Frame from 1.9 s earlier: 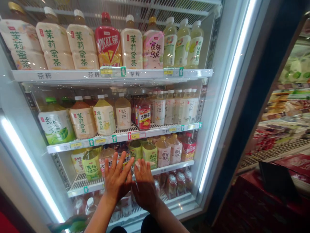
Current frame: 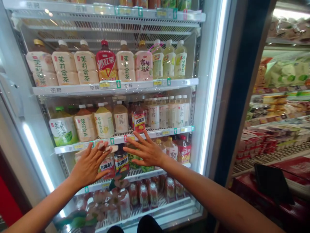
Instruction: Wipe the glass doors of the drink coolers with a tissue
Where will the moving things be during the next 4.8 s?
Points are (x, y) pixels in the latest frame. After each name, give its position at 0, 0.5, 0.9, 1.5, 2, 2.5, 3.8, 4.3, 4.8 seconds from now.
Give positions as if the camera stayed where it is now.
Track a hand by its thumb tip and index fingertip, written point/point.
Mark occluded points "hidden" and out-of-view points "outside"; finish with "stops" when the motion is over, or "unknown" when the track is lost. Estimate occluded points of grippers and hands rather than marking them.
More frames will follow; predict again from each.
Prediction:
white tissue: (103, 149) (104, 160) (89, 140) (93, 168) (91, 167) (103, 161) (97, 134) (97, 138) (87, 142)
left hand: (110, 166)/(110, 144) (110, 174)/(110, 155) (111, 156)/(104, 136) (107, 180)/(104, 161) (107, 178)/(103, 160) (113, 174)/(110, 155) (114, 152)/(107, 133) (113, 154)/(108, 136) (110, 154)/(103, 138)

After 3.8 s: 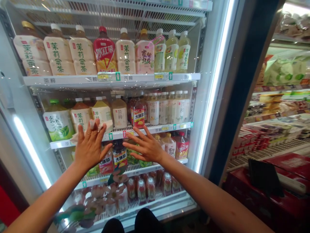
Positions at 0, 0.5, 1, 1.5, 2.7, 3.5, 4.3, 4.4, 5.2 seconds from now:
white tissue: (94, 129) (95, 132) (84, 136) (92, 133) (87, 152) (84, 141) (104, 154) (105, 154) (100, 135)
left hand: (112, 147)/(106, 128) (112, 149)/(106, 131) (108, 149)/(101, 132) (111, 148)/(105, 130) (104, 162)/(96, 146) (104, 153)/(99, 136) (118, 167)/(116, 151) (118, 167)/(117, 150) (114, 150)/(110, 133)

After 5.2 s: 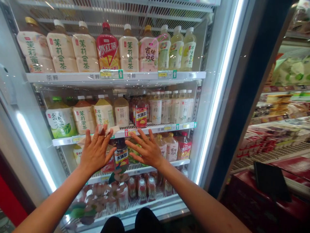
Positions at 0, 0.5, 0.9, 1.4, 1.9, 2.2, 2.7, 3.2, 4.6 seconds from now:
white tissue: (101, 133) (90, 134) (99, 147) (95, 148) (95, 153) (89, 142) (90, 135) (98, 136) (98, 147)
left hand: (116, 149)/(112, 131) (111, 149)/(105, 130) (110, 162)/(108, 144) (109, 161)/(106, 143) (110, 165)/(107, 148) (108, 155)/(102, 138) (109, 150)/(104, 133) (113, 152)/(109, 134) (113, 161)/(110, 144)

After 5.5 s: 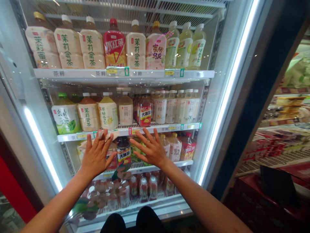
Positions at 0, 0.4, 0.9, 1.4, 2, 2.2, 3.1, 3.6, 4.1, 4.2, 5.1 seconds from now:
white tissue: (100, 138) (90, 135) (86, 136) (96, 145) (104, 131) (114, 157) (111, 140) (139, 138) (141, 128) (144, 150) (150, 125)
left hand: (117, 153)/(112, 136) (109, 151)/(104, 134) (107, 152)/(99, 134) (112, 161)/(107, 145) (119, 150)/(114, 132) (125, 167)/(124, 152) (127, 156)/(125, 139) (150, 156)/(152, 139) (153, 150)/(155, 133) (153, 162)/(155, 149) (152, 145)/(162, 128)
right hand: (134, 151)/(130, 140) (134, 151)/(130, 140) (134, 151)/(130, 140) (134, 151)/(130, 140) (135, 151)/(130, 140) (135, 151)/(130, 140) (135, 151)/(131, 138) (158, 156)/(159, 144) (159, 156)/(156, 147) (159, 157)/(156, 147) (146, 152)/(158, 136)

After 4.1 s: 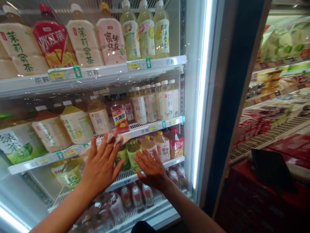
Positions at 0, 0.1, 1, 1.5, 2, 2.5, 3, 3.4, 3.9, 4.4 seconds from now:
white tissue: (108, 141) (118, 166) (110, 139) (108, 144) (88, 126) (107, 155) (124, 181) (126, 178) stops
left hand: (126, 165)/(124, 145) (129, 179)/(130, 161) (118, 162)/(120, 143) (42, 157)/(15, 139) (47, 164)/(19, 150) (69, 178)/(47, 167) (103, 190)/(98, 179) (102, 191)/(97, 182) stops
right hand: (138, 168)/(133, 158) (138, 169)/(132, 158) (111, 173)/(114, 156) (101, 171)/(88, 152) (78, 163)/(67, 140) (95, 181)/(94, 162) (111, 193)/(112, 179) (113, 192)/(114, 179) stops

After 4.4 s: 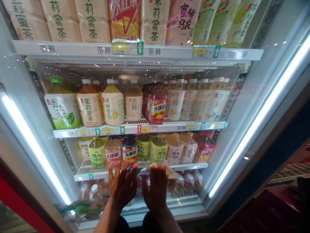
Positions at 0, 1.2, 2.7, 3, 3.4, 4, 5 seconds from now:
white tissue: (162, 170) (202, 149) (134, 155) (139, 140) (139, 139) (138, 145) (128, 168)
left hand: (133, 175)/(136, 165) (133, 154)/(138, 142) (102, 162)/(97, 151) stops
right hand: (145, 179)/(153, 168) (180, 156)/(200, 145) (120, 177)/(115, 160) (119, 168)/(116, 148) (121, 164)/(116, 145) (117, 174)/(113, 154) (124, 189)/(114, 175)

